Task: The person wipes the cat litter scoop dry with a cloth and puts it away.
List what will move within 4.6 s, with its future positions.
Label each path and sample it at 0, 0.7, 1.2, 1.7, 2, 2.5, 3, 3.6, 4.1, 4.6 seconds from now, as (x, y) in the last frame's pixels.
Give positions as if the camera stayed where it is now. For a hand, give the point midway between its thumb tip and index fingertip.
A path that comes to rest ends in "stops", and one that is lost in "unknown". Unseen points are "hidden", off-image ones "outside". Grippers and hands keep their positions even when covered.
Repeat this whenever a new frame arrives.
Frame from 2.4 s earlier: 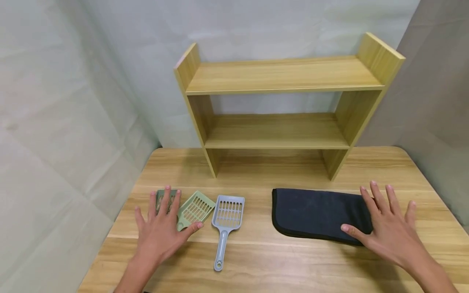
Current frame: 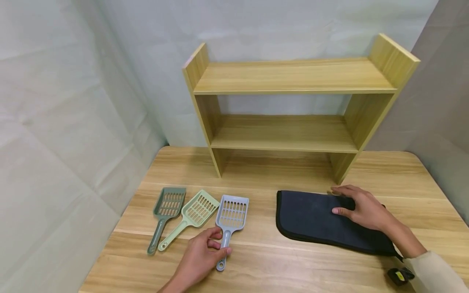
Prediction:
light blue litter scoop: (231, 221) (233, 220) (230, 216) (234, 207) (236, 200) (243, 191) (251, 189) (259, 186) (268, 186) (272, 192)
dark navy cloth: (333, 220) (332, 220) (331, 219) (328, 215) (328, 211) (325, 206) (324, 206) (319, 211) (320, 214) (310, 211)
left hand: (218, 241) (215, 242) (207, 231) (212, 217) (214, 210) (221, 200) (228, 197) (237, 192) (249, 191) (253, 196)
right hand: (324, 201) (326, 203) (330, 202) (333, 202) (333, 199) (333, 193) (333, 187) (324, 182) (310, 180) (297, 179)

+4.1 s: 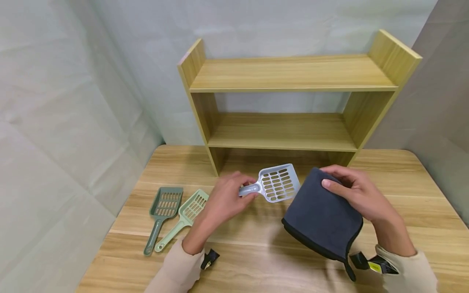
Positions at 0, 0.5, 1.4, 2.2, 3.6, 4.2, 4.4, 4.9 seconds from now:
light blue litter scoop: (269, 186) (272, 191) (273, 192) (279, 198) (273, 194) stops
dark navy cloth: (323, 214) (312, 210) (308, 209) (305, 216) (304, 212) (296, 217) stops
left hand: (249, 191) (253, 195) (254, 197) (262, 202) (255, 197) stops
right hand: (312, 179) (298, 178) (293, 180) (283, 189) (290, 186) (280, 190) stops

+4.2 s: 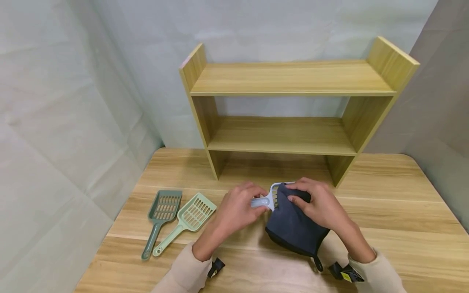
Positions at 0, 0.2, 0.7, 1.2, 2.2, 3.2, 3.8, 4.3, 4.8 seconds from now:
light blue litter scoop: (277, 199) (276, 199) (275, 199) (272, 196) (274, 198) (273, 198) (270, 196) (262, 191) (252, 180)
dark navy cloth: (296, 221) (294, 223) (295, 222) (299, 218) (293, 224) (293, 224) (297, 220) (305, 212) (307, 200)
left hand: (260, 204) (259, 204) (257, 203) (254, 201) (257, 203) (256, 202) (251, 199) (243, 194) (232, 185)
right hand: (279, 193) (277, 195) (279, 195) (286, 192) (277, 198) (275, 200) (283, 196) (293, 189) (302, 176)

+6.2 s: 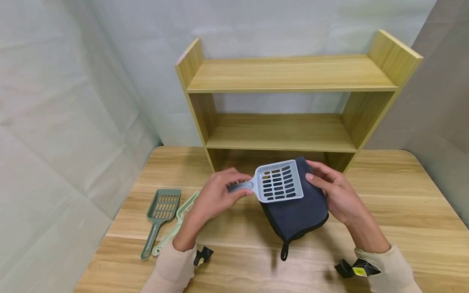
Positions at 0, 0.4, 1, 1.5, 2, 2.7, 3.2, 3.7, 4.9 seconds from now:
dark navy cloth: (295, 202) (286, 207) (292, 202) (296, 201) (288, 208) (295, 206) (297, 207) (288, 213) (305, 196)
right hand: (295, 170) (290, 175) (295, 174) (298, 172) (290, 176) (295, 175) (297, 175) (288, 179) (306, 170)

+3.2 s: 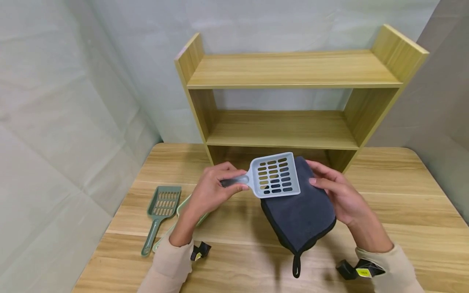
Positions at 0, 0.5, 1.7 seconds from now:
dark navy cloth: (298, 205) (289, 211) (306, 194)
right hand: (298, 172) (289, 177) (307, 168)

